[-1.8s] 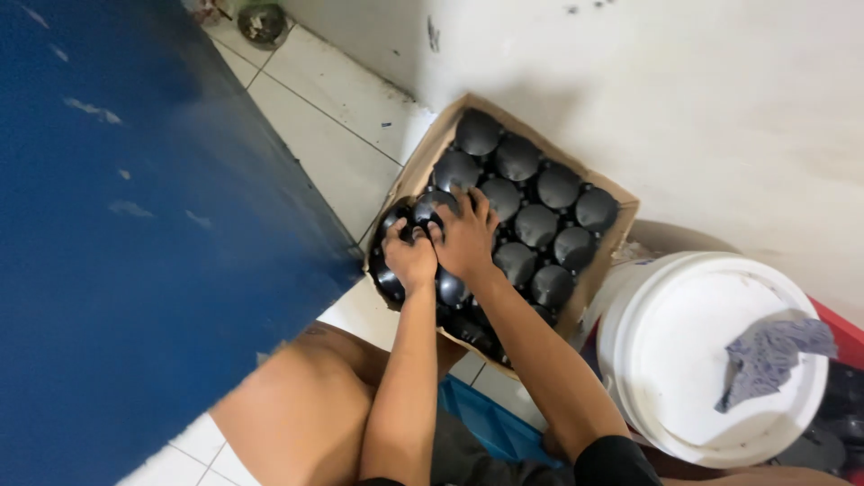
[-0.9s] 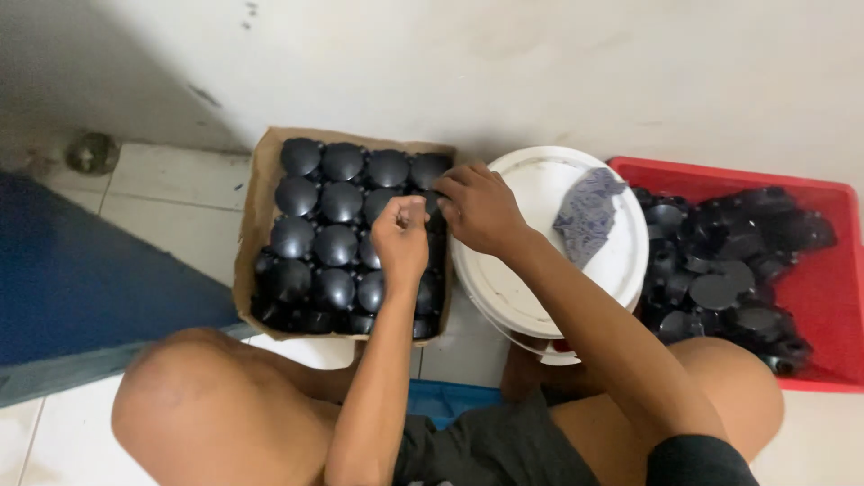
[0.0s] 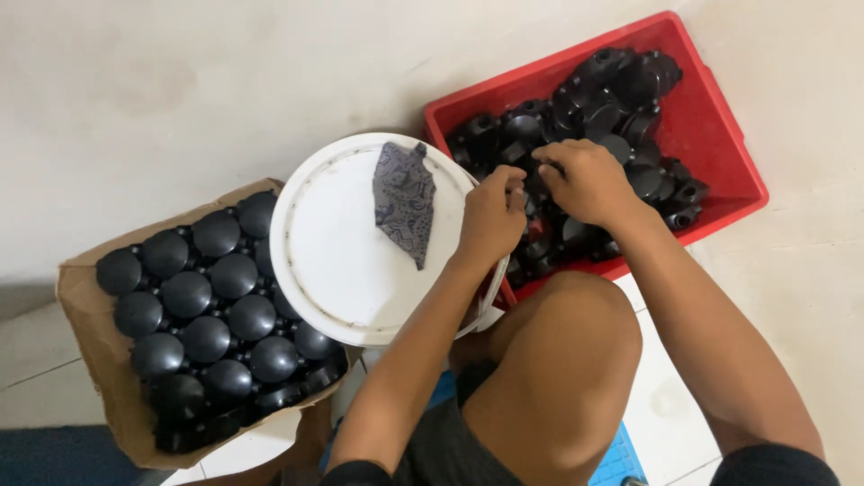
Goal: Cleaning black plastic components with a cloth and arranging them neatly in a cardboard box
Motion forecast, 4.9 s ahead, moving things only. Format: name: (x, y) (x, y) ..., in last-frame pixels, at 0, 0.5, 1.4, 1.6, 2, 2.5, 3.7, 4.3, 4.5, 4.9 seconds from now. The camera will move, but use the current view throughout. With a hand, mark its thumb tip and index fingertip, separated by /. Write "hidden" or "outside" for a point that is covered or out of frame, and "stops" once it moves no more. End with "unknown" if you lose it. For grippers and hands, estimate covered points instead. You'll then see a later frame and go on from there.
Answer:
purple patterned cloth: (404, 200) (404, 200) (404, 200) (404, 200) (404, 200) (404, 200) (412, 208) (417, 220) (401, 200) hidden
round black plastic component: hidden (534, 205) (537, 206) (546, 201) (549, 183) (379, 228) (350, 240) (338, 255) (337, 255) (332, 250)
left hand: (517, 189)/(521, 175) (530, 208)/(514, 191) (526, 201)/(516, 201) (530, 204)/(529, 191) (562, 217)/(542, 168) (406, 257)/(368, 194) (379, 264)/(345, 206) (366, 279)/(327, 216) (367, 277)/(321, 215) (345, 272)/(296, 213)
right hand: (542, 165)/(536, 158) (547, 211)/(544, 203) (532, 208)/(539, 205) (541, 202)/(554, 196) (567, 180)/(565, 167) (411, 224)/(413, 203) (422, 182)/(412, 161) (424, 212)/(408, 199) (414, 204)/(399, 182) (346, 289)/(318, 267)

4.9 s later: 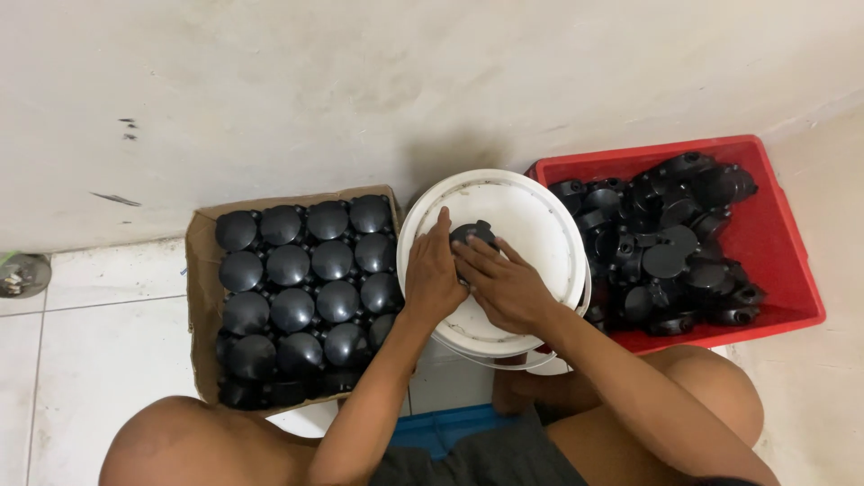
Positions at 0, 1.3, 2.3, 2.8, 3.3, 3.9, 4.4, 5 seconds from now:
purple patterned cloth: hidden (464, 242) (468, 241) (481, 231) (475, 241) (473, 242) (470, 235) (492, 250)
right hand: (467, 282)/(449, 258) (454, 289)/(447, 254) (450, 280)/(463, 238) (457, 262)/(473, 233) (461, 284)/(458, 253) (457, 294)/(448, 260) (447, 294)/(452, 250) (459, 295)/(481, 253)

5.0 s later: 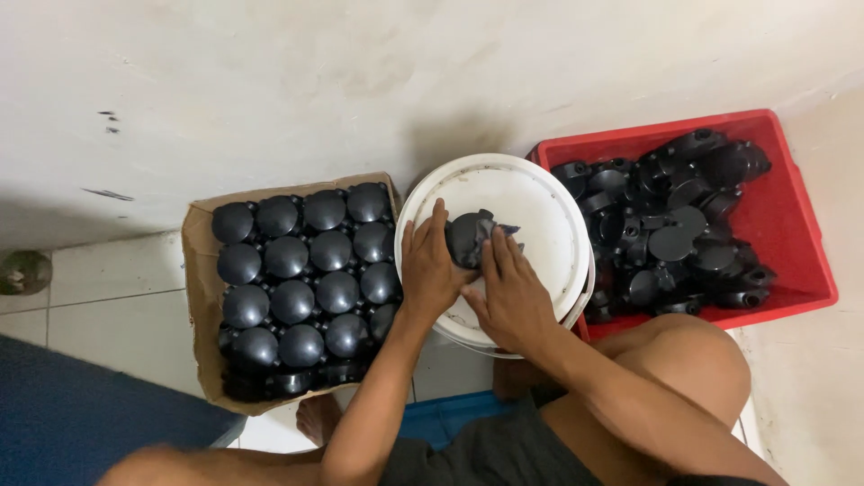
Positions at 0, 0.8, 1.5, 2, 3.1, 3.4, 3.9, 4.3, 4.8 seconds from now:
purple patterned cloth: (495, 239) (493, 227) (478, 240) (458, 213) (472, 236) (469, 214) (495, 234) (504, 235) (505, 265)
left hand: (468, 265)/(440, 201) (462, 262)/(437, 198) (460, 261)/(433, 199) (468, 258)/(430, 199) (459, 251)/(439, 196) (464, 251)/(440, 196) (475, 267)/(467, 211) stops
right hand: (461, 286)/(484, 242) (464, 268)/(477, 229) (453, 288)/(464, 242) (447, 236)/(449, 217) (481, 264)/(472, 250) (472, 249)/(464, 217) (492, 231)/(504, 230) (495, 246)/(502, 230) (505, 244)/(501, 242)

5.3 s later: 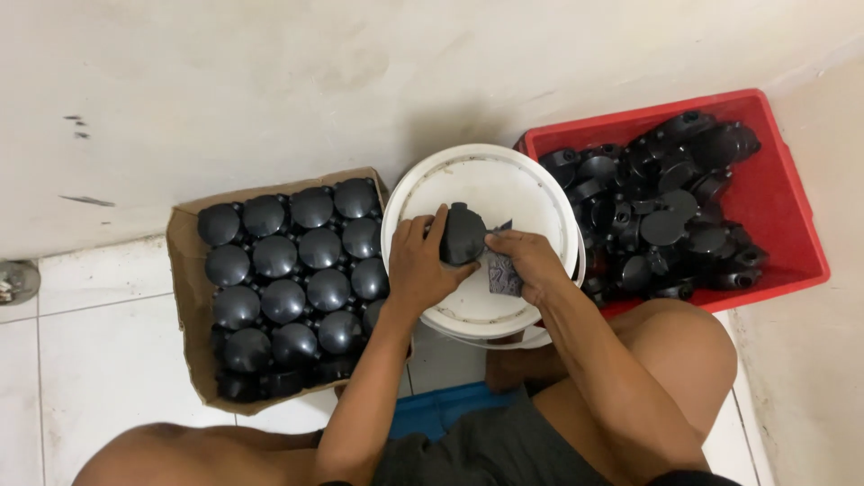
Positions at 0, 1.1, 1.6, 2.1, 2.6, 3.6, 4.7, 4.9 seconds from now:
purple patterned cloth: (504, 269) (501, 241) (500, 280) (500, 283) (478, 213) (500, 263) (478, 237) (489, 247)
left hand: (475, 264)/(446, 206) (437, 259)/(462, 225) (468, 269)/(462, 225) (474, 271)/(451, 210) (471, 275)/(453, 208) (439, 264)/(468, 234) (461, 260)/(460, 216) (459, 259)/(461, 220)
right hand: (486, 238)/(489, 242) (515, 223)/(513, 249) (484, 227)/(479, 232) (484, 248)/(493, 254) (475, 227)/(482, 248) (465, 249)/(467, 240) (470, 248)/(487, 200) (475, 265)/(491, 219)

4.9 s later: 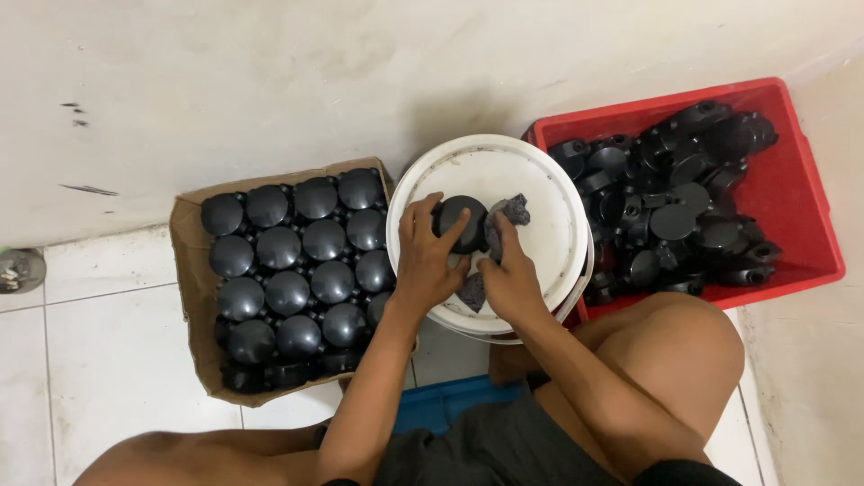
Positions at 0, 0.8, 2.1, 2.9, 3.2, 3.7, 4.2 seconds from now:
purple patterned cloth: (497, 240) (481, 204) (498, 275) (523, 222) (511, 204) (515, 216) (518, 208)
round black plastic component: (460, 224) (454, 233) (468, 234) (476, 243) (474, 251) (473, 247) (467, 241)
left hand: (465, 252)/(467, 212) (468, 256)/(466, 233) (479, 268)/(444, 203) (477, 275)/(460, 211) (469, 282)/(469, 220) (430, 245)/(446, 222) (470, 272)/(460, 226)
right hand: (482, 259)/(498, 211) (463, 231)/(471, 204) (511, 200)/(468, 219) (515, 203)/(524, 203) (501, 215)/(502, 186) (502, 247)/(514, 257) (521, 237)/(520, 210)

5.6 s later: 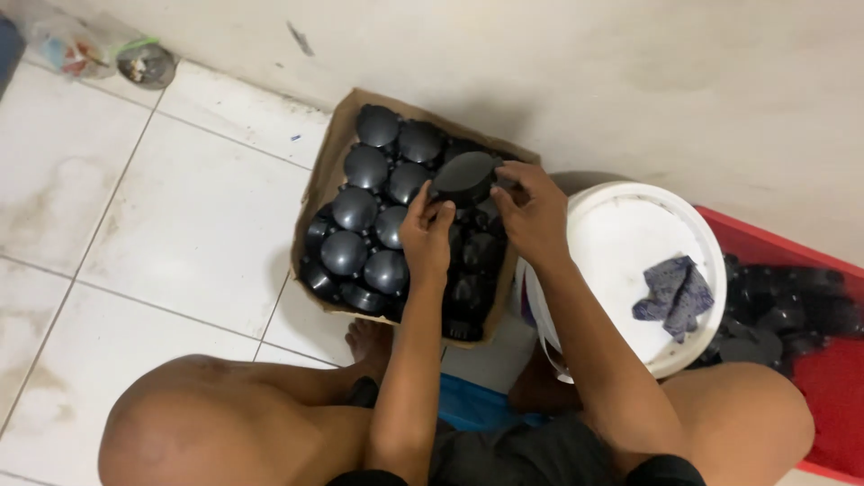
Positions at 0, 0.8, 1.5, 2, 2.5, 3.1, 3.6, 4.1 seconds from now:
round black plastic component: (466, 178) (344, 175) (333, 182) (336, 188) (338, 193) (337, 189) (337, 189) hidden
left hand: (451, 205)/(429, 188) (324, 206)/(314, 196) (296, 185)/(295, 188) (291, 191)/(288, 190) (322, 204)/(310, 191) (442, 184)/(453, 196) (674, 257)/(661, 266) (789, 361)/(783, 355)
right hand: (497, 188)/(500, 170) (346, 158)/(343, 150) (336, 164)/(330, 163) (347, 177)/(338, 183) (336, 180)/(329, 183) (469, 179)/(472, 182) (712, 266)/(716, 261) (857, 362)/(852, 357)

